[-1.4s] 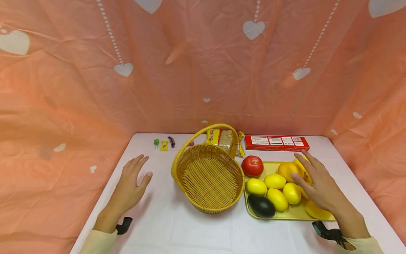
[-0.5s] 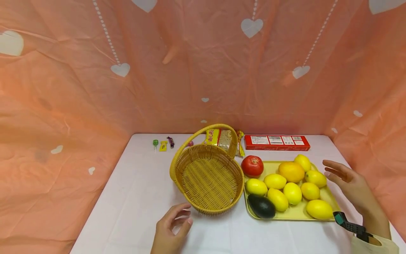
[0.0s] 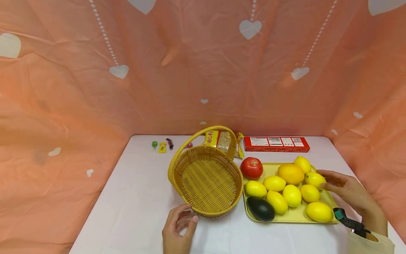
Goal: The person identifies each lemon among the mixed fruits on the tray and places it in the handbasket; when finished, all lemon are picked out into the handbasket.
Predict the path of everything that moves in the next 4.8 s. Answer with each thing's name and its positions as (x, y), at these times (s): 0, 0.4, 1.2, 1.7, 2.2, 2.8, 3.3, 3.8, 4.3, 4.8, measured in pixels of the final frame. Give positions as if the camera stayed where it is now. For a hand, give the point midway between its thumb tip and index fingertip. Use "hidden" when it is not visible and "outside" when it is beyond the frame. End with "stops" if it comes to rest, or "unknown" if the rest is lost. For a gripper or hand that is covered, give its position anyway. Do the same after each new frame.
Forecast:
yellow lemon: (315, 181) (315, 180) (285, 166) (226, 195) (214, 202) (204, 197) stops
yellow lemon: (310, 193) (310, 193) (310, 193) (310, 193) (310, 193) (310, 193) (310, 193) (309, 192) (309, 192) (316, 178)
right hand: (316, 179) (315, 180) (284, 165) (224, 193) (210, 201) (250, 176) (309, 174) (309, 189) (308, 189) (317, 175)

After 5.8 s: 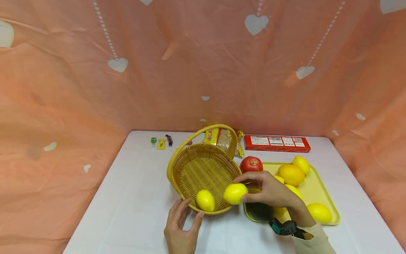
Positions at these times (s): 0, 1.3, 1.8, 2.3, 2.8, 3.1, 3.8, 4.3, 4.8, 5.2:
yellow lemon: (235, 193) (216, 199) stops
yellow lemon: (319, 213) (319, 213) (319, 213) (318, 212) (318, 203) (300, 185) (250, 179) (239, 185) (224, 194) (212, 195)
right hand: (235, 190) (257, 176) (310, 184) (317, 210) (321, 202) (304, 185) (252, 177) (237, 184) (221, 193) (215, 193)

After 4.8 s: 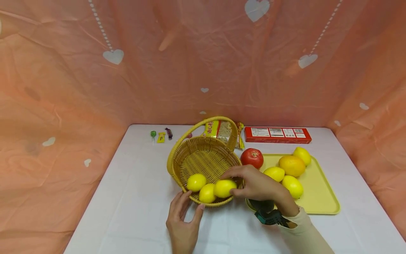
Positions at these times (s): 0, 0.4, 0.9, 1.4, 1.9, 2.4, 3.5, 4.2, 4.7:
yellow lemon: (225, 188) (212, 191) (213, 187) stops
yellow lemon: (302, 156) (302, 156) (302, 156) (302, 156) (304, 158) (305, 149) (233, 181) (216, 193) (216, 194)
right hand: (221, 186) (215, 186) (278, 152) (306, 150) (303, 153) (305, 145) (229, 179) (212, 187) (251, 164)

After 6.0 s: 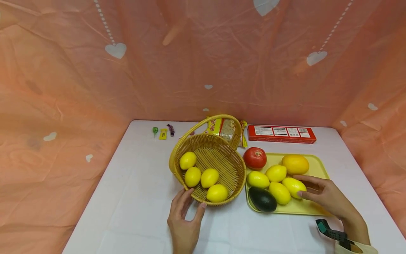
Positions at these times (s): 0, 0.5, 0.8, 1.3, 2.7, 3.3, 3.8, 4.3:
yellow lemon: (294, 188) (296, 180) (271, 171) (238, 173) (221, 191) stops
right hand: (292, 184) (295, 177) (273, 170) (238, 171) (217, 190) (229, 174) (267, 170) (281, 184)

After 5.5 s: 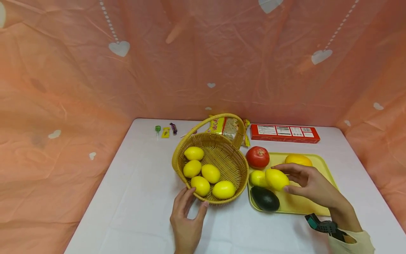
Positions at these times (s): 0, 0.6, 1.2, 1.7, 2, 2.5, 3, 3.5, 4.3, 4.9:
yellow lemon: (277, 179) (243, 174) (233, 180) (232, 181) (232, 176) stops
yellow lemon: (280, 171) (280, 171) (280, 171) (280, 171) (280, 171) (280, 171) (279, 177) (283, 192) (284, 184) (250, 175)
right hand: (276, 178) (242, 171) (229, 179) (228, 180) (234, 174) (273, 162) (278, 172) (280, 184) (281, 179) (248, 173)

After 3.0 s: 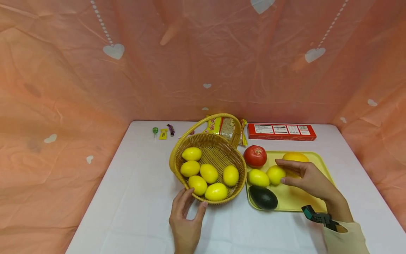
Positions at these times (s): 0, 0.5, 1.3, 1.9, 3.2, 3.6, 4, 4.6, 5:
yellow lemon: (276, 175) (280, 190) (281, 183) (248, 174) (231, 177) stops
right hand: (275, 171) (278, 183) (279, 177) (245, 172) (233, 168) (259, 166) (269, 171) (257, 177) (257, 174)

